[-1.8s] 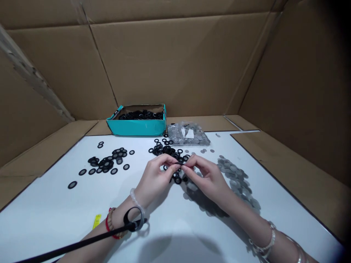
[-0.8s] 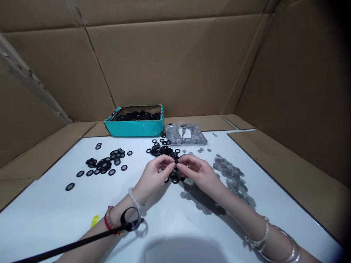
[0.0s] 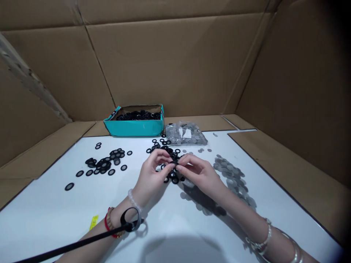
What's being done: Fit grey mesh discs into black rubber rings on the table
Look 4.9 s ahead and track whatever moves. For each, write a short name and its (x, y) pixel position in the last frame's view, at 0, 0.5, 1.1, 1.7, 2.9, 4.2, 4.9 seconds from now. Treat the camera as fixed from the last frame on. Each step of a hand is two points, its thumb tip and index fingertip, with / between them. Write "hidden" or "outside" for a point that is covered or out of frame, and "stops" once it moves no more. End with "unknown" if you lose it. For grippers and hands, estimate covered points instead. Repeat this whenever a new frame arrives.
left hand: (174, 164)/(171, 159) (173, 165)/(172, 161) (174, 161)/(175, 158) (174, 161)/(177, 159) (179, 166)/(177, 162) (177, 165)/(175, 168) (178, 164)/(178, 162)
right hand: (179, 167)/(180, 168) (181, 165)/(179, 168) (182, 160)/(183, 165) (180, 163)/(176, 168) (181, 165)/(187, 171) (177, 167)/(182, 169) (181, 162)/(181, 167)

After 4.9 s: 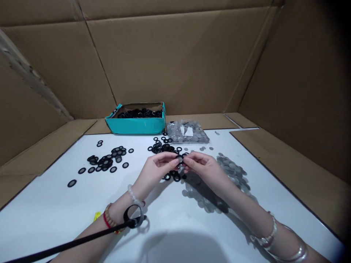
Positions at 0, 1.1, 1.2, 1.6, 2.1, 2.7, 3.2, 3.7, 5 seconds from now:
black rubber ring: hidden hidden hidden hidden hidden hidden hidden (167, 155) (177, 157)
grey mesh disc: hidden hidden hidden hidden hidden (181, 171) (181, 169) (181, 163) (177, 159)
left hand: (181, 161)/(181, 159) (181, 163)/(180, 156) (181, 162)/(178, 156) (181, 162)/(177, 159) (181, 164)/(179, 165) (114, 148)/(112, 149) (157, 163)/(159, 160) (170, 159)/(167, 153) (178, 157)/(172, 154)
right hand: (184, 160)/(183, 164) (189, 163)/(185, 161) (189, 161)/(185, 157) (183, 162)/(183, 165) (182, 164)/(185, 171) (185, 175)/(181, 169) (184, 169)/(185, 170) (182, 164)/(181, 165) (179, 157)/(184, 166)

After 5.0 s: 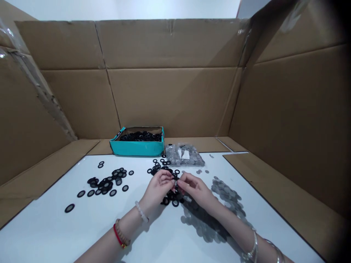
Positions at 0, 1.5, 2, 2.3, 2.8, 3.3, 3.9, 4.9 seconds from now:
left hand: (178, 180)/(172, 177) (180, 182)/(170, 176) (179, 182)/(176, 179) (177, 185)/(177, 186) (178, 181)/(176, 178) (176, 182)/(175, 184) (179, 184)/(175, 185) (177, 186)/(175, 189)

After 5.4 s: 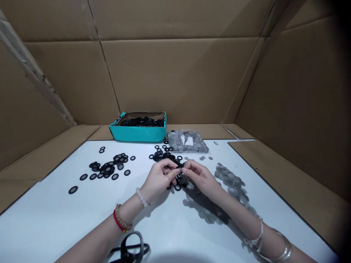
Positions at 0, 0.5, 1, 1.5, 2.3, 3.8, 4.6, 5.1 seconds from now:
left hand: (183, 170)/(178, 171) (180, 169)/(178, 169) (180, 169)/(177, 172) (183, 169)/(177, 170) (183, 170)/(178, 166) (174, 169)/(175, 165) (183, 171)/(181, 169) (179, 170)/(173, 163)
right hand: (183, 168)/(188, 176) (181, 171)/(185, 176) (182, 171)/(187, 177) (182, 170)/(187, 176) (182, 171)/(188, 177) (182, 174)/(175, 175) (183, 169)/(180, 166) (181, 171)/(181, 173)

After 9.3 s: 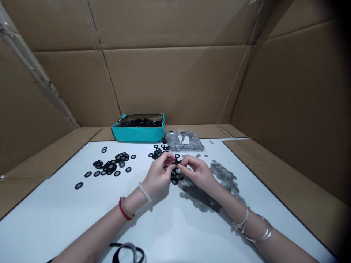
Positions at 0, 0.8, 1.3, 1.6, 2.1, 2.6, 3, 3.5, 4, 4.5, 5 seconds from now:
black rubber ring: (177, 164) (175, 163) (177, 164) (176, 162) (176, 162) (177, 163) (176, 166) (143, 151) hidden hidden hidden
grey mesh disc: (177, 165) (175, 164) (177, 165) (176, 163) (176, 162) (177, 163) (176, 167) (143, 151) hidden hidden hidden
black rubber ring: hidden hidden hidden hidden hidden hidden hidden hidden hidden (164, 156) (176, 162)
grey mesh disc: hidden hidden hidden hidden hidden hidden hidden hidden (183, 173) (178, 164) (177, 164)
left hand: (175, 165)/(177, 162) (177, 162)/(172, 159) (173, 164)/(173, 162) (175, 162)/(169, 159) (176, 162)/(174, 159) (179, 165)/(174, 161) (180, 168)/(173, 162) (146, 151)/(147, 152) (151, 157)/(154, 154) (165, 158)/(165, 158) (178, 165)/(176, 164)
right hand: (180, 165)/(184, 170) (178, 167)/(178, 168) (180, 165)/(185, 171) (178, 164)/(181, 170) (178, 165)/(179, 166) (179, 166)/(181, 170) (178, 166)/(184, 174) (184, 169)/(184, 170) (186, 175)/(186, 174) (180, 165)/(179, 166) (178, 163)/(179, 165)

